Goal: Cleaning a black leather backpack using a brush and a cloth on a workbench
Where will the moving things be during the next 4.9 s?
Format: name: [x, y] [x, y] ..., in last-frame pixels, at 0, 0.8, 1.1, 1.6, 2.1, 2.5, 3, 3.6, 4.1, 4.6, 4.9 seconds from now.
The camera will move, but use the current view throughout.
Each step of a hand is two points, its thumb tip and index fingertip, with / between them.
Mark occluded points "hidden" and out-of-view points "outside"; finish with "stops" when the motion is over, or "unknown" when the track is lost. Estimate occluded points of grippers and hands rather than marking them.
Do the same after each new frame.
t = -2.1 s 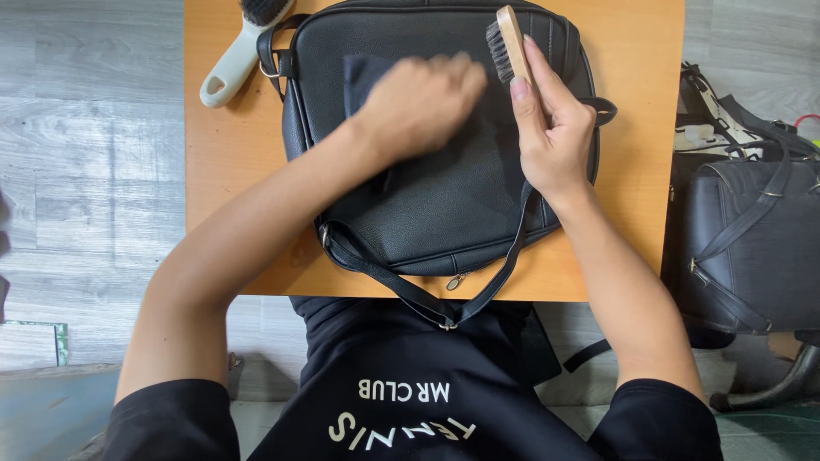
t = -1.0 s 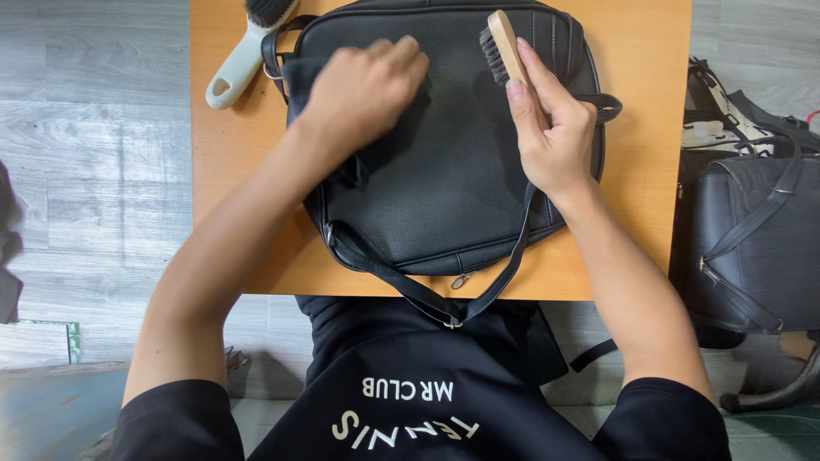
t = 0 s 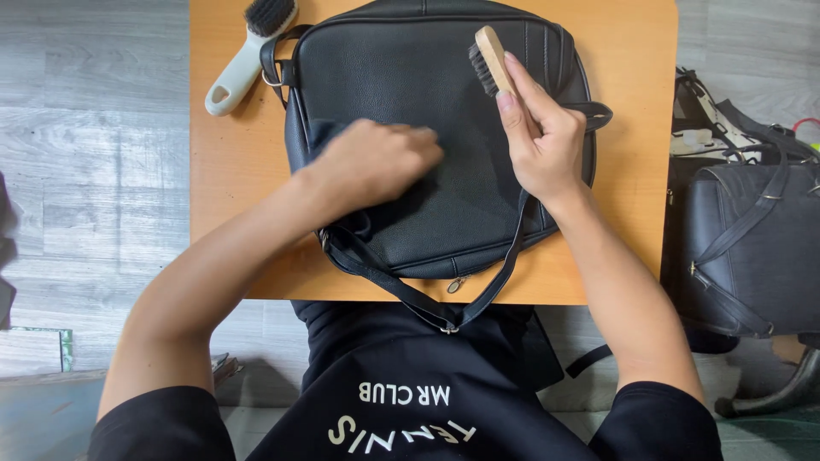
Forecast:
small wooden brush: [495, 72] [421, 159] [405, 177] [437, 116] [419, 164] [424, 181] [474, 113] [453, 147] [428, 194] [507, 81] [505, 85]
dark cloth: [355, 172] [320, 149] [319, 149] [319, 150] [319, 151] [320, 151] [326, 132] [338, 132] [339, 131] [363, 167] [361, 168]
black leather backpack: [442, 140] [442, 140] [442, 140] [442, 140] [442, 140] [442, 140] [456, 115] [468, 108] stops
left hand: [418, 153]/[415, 152] [352, 97]/[327, 79] [351, 96]/[326, 80] [353, 99]/[327, 82] [351, 99]/[326, 81] [351, 100]/[327, 82] [362, 66]/[352, 63] [377, 72]/[365, 60] [379, 76]/[369, 63] [423, 150]/[421, 150] [419, 178]/[420, 172]
right hand: [503, 95]/[510, 58] [436, 166]/[414, 139] [420, 175]/[394, 149] [438, 143]/[421, 108] [429, 175]/[410, 148] [442, 186]/[422, 155] [486, 123]/[473, 98] [467, 160]/[451, 132] [446, 193]/[427, 181] [514, 101]/[520, 69] [511, 103]/[515, 70]

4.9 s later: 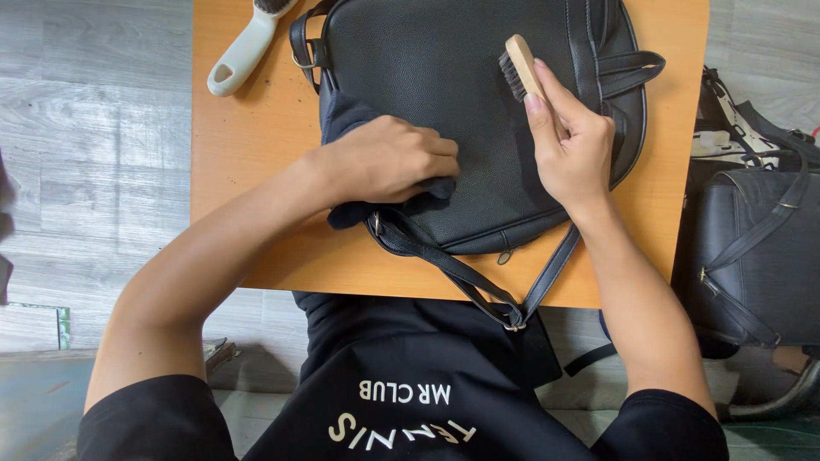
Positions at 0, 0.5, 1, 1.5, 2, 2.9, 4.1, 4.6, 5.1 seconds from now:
dark cloth: [372, 161] [373, 165] [376, 121] [375, 88] [390, 78] [366, 108] [386, 162] [366, 63] [379, 109]
left hand: [431, 174]/[433, 167] [437, 153]/[440, 151] [458, 92]/[458, 93] [452, 45]/[457, 45] [473, 48]/[475, 49] [446, 84]/[444, 85] [449, 173]/[453, 174] [424, 29]/[427, 30] [452, 82]/[452, 83]
right hand: [532, 99]/[538, 64] [528, 103]/[533, 69] [529, 103]/[534, 70] [530, 100]/[536, 66] [542, 93]/[554, 57] [540, 96]/[550, 59] stops

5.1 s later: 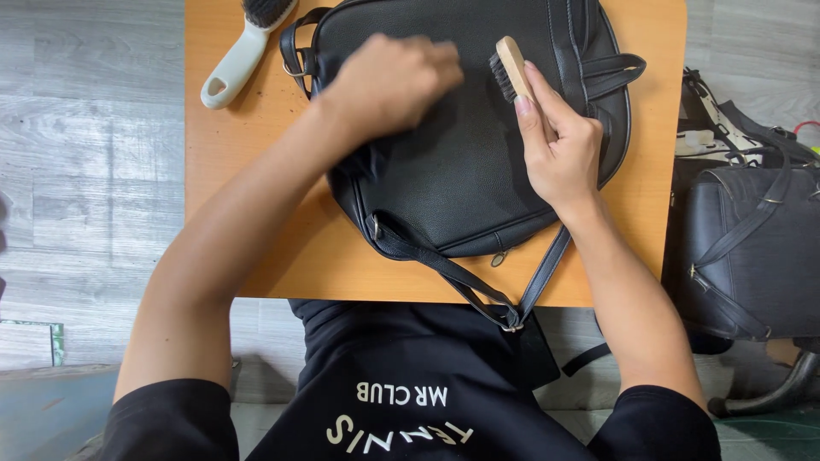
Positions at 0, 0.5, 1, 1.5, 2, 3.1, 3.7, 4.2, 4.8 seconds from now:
small wooden brush: [515, 81] [514, 80] [513, 81] [512, 80] [461, 136] [420, 185] [464, 129] [494, 102] [441, 158]
dark cloth: [368, 115] [356, 113] [345, 129] [352, 110] [341, 128] [340, 134] stops
left hand: [438, 88]/[439, 88] [428, 92]/[427, 91] [423, 99]/[421, 96] [425, 75]/[425, 73] [369, 83]/[361, 60] [376, 96]/[365, 70] stops
right hand: [522, 101]/[527, 66] [521, 102]/[527, 66] [521, 102]/[527, 66] [520, 102]/[526, 67] [473, 149]/[462, 113] [437, 193]/[415, 170] [471, 151]/[455, 121] [495, 131]/[484, 92] [455, 168]/[440, 142]

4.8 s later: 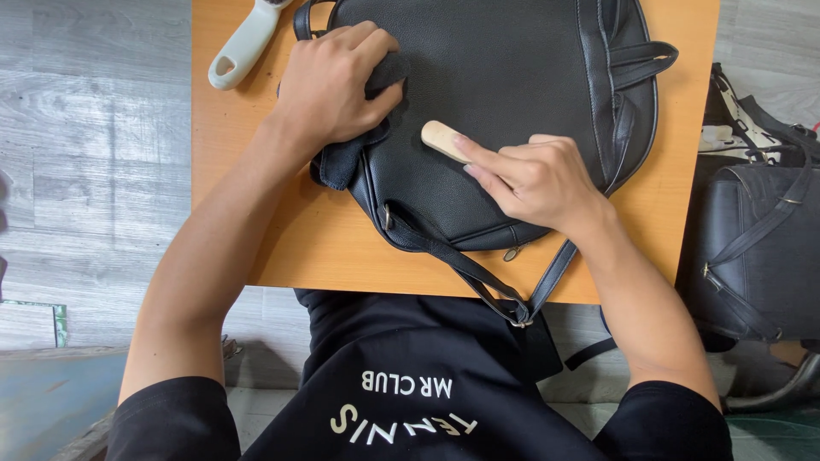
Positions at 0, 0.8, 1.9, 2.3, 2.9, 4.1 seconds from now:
small wooden brush: [460, 149] [455, 163] [483, 125] [496, 115] [449, 167] [455, 169]
right hand: [474, 159]/[460, 132] [474, 170]/[457, 151] [495, 145]/[481, 112] [502, 137]/[493, 107] [468, 171]/[449, 149] [470, 172]/[453, 153]

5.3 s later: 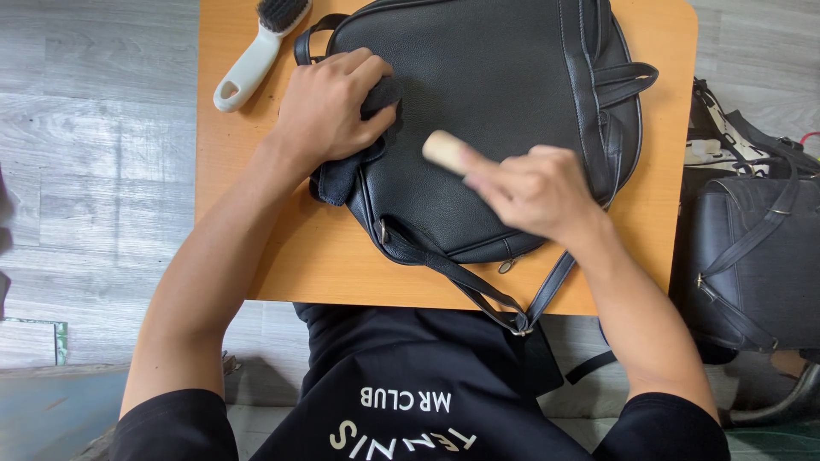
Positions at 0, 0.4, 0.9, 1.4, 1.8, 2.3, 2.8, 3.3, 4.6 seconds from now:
small wooden brush: [464, 161] [474, 148] [459, 169] [477, 147] [485, 135] [487, 138] [453, 176] [462, 158] [481, 136]
right hand: [476, 173]/[462, 151] [486, 163]/[473, 133] [474, 175]/[458, 153] [485, 161]/[474, 137] [491, 154]/[479, 127] [494, 156]/[482, 131] [469, 186]/[455, 168] [475, 173]/[462, 150] [495, 147]/[484, 121]

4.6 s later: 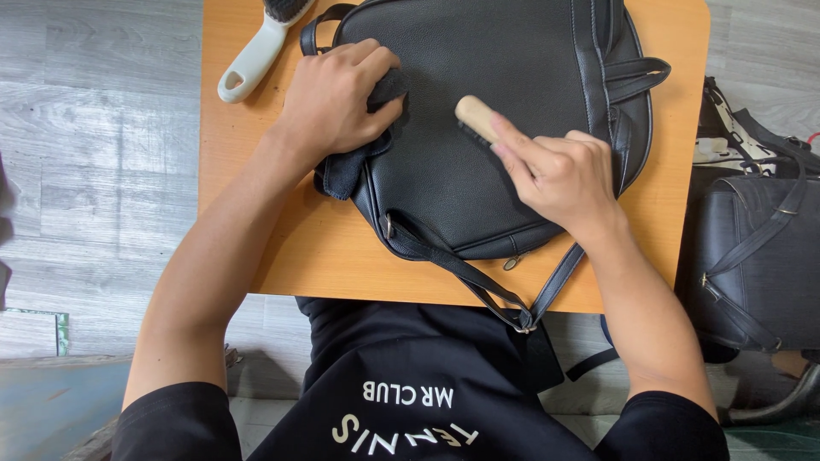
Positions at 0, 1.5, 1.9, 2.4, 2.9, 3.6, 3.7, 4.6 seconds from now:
small wooden brush: [491, 129] [451, 186] [464, 166] [442, 196] [456, 176] [461, 164] [446, 188] [463, 160]
right hand: [505, 141]/[494, 115] [466, 190]/[453, 174] [479, 175]/[468, 161] [461, 197]/[440, 180] [470, 186]/[455, 166] [471, 179]/[456, 153] [464, 187]/[442, 165] [480, 169]/[458, 146]

